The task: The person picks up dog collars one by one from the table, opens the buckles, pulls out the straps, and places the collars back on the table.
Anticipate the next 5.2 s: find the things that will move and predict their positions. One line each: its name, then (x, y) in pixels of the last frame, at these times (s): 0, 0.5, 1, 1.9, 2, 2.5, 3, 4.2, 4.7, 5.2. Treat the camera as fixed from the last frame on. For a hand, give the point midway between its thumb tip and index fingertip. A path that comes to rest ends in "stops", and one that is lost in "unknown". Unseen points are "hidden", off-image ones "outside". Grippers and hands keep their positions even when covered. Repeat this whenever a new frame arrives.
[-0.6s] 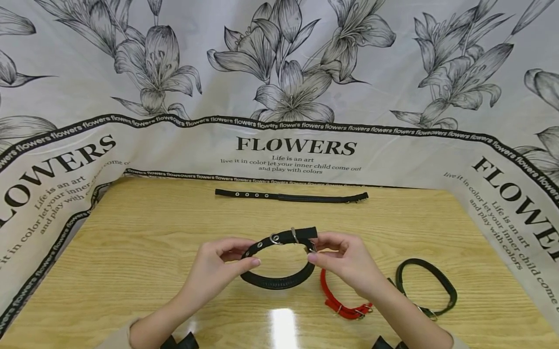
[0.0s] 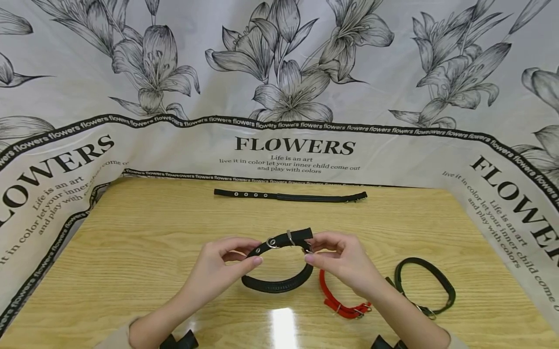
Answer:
black dog collar: (278, 262) (275, 266) (275, 268) (278, 264) (278, 262) (280, 262) (280, 261) (283, 210) (284, 208) (288, 210)
left hand: (272, 253) (275, 255) (281, 261) (287, 260) (286, 260) (278, 257) (258, 236) (214, 198) (214, 198) (226, 197)
right hand: (312, 250) (308, 254) (298, 254) (291, 259) (294, 258) (307, 254) (328, 237) (380, 198) (375, 200) (373, 199)

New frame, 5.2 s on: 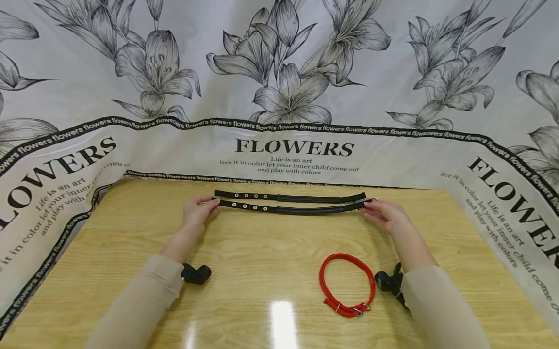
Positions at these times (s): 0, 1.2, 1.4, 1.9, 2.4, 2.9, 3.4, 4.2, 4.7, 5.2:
red dog collar: (347, 286) (347, 286) (347, 286) (347, 286) (347, 286) (348, 284) (348, 284) (334, 272) (317, 263) (298, 260)
left hand: (226, 198) (222, 201) (220, 203) (227, 215) (266, 237) (330, 288) (344, 302) (330, 287) (314, 277) (295, 267)
right hand: (372, 199) (381, 202) (386, 202) (395, 196) (385, 235) (366, 305) (360, 313) (347, 298) (335, 284) (316, 273)

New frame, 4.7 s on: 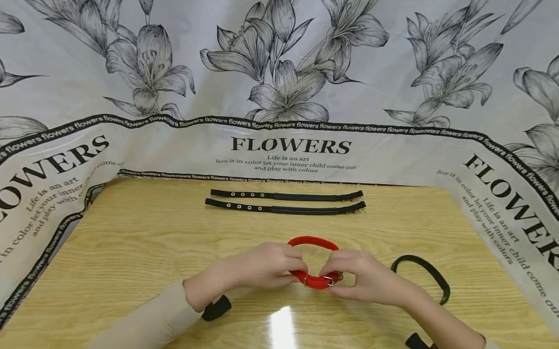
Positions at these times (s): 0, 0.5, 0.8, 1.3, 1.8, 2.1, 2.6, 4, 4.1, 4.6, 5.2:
red dog collar: (314, 264) (295, 260) (292, 260) (287, 256) (285, 257) (285, 258) (286, 253) (291, 250) (291, 252) (289, 250) (286, 253)
left hand: (311, 277) (292, 267) (289, 266) (290, 261) (294, 260) (294, 261) (293, 256) (290, 255) (289, 255) (279, 254) (281, 254)
right hand: (333, 284) (313, 273) (312, 271) (305, 260) (302, 258) (301, 259) (305, 251) (317, 237) (314, 240) (323, 248) (319, 251)

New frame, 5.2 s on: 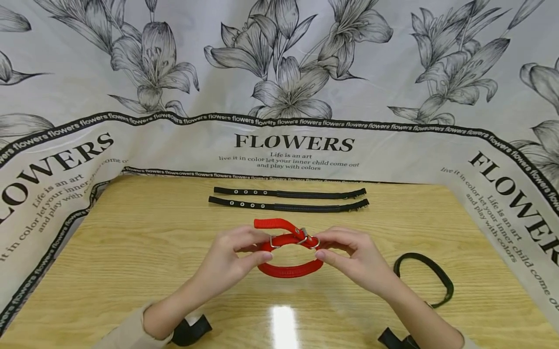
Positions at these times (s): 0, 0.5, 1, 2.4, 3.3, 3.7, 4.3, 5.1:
right hand: (322, 247) (320, 246) (324, 244) (314, 235) (307, 247) (307, 247) (309, 246) (307, 241)

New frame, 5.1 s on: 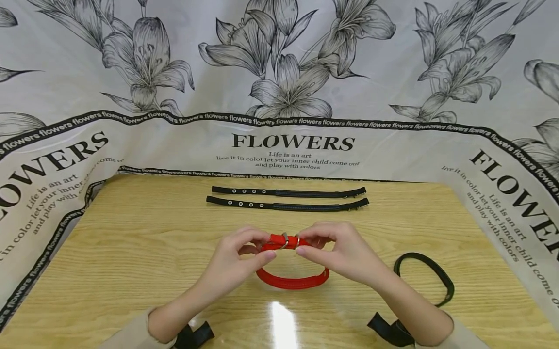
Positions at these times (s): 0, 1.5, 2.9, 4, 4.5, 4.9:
red dog collar: (292, 263) (285, 262) (291, 229) (286, 221) stops
left hand: (284, 248) (267, 252) (226, 209) (221, 210) stops
right hand: (305, 246) (311, 249) (370, 209) (364, 213) stops

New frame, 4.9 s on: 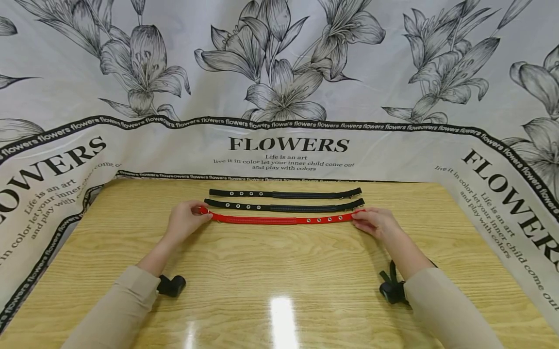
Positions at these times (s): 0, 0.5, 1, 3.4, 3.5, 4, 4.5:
dark green dog collar: (395, 274) (395, 274) (395, 274) (414, 281) (414, 281) (390, 277) (349, 261)
left hand: (219, 211) (218, 212) (214, 206) (393, 266) (392, 266) (376, 264) (338, 250)
right hand: (360, 211) (363, 210) (378, 209) unknown

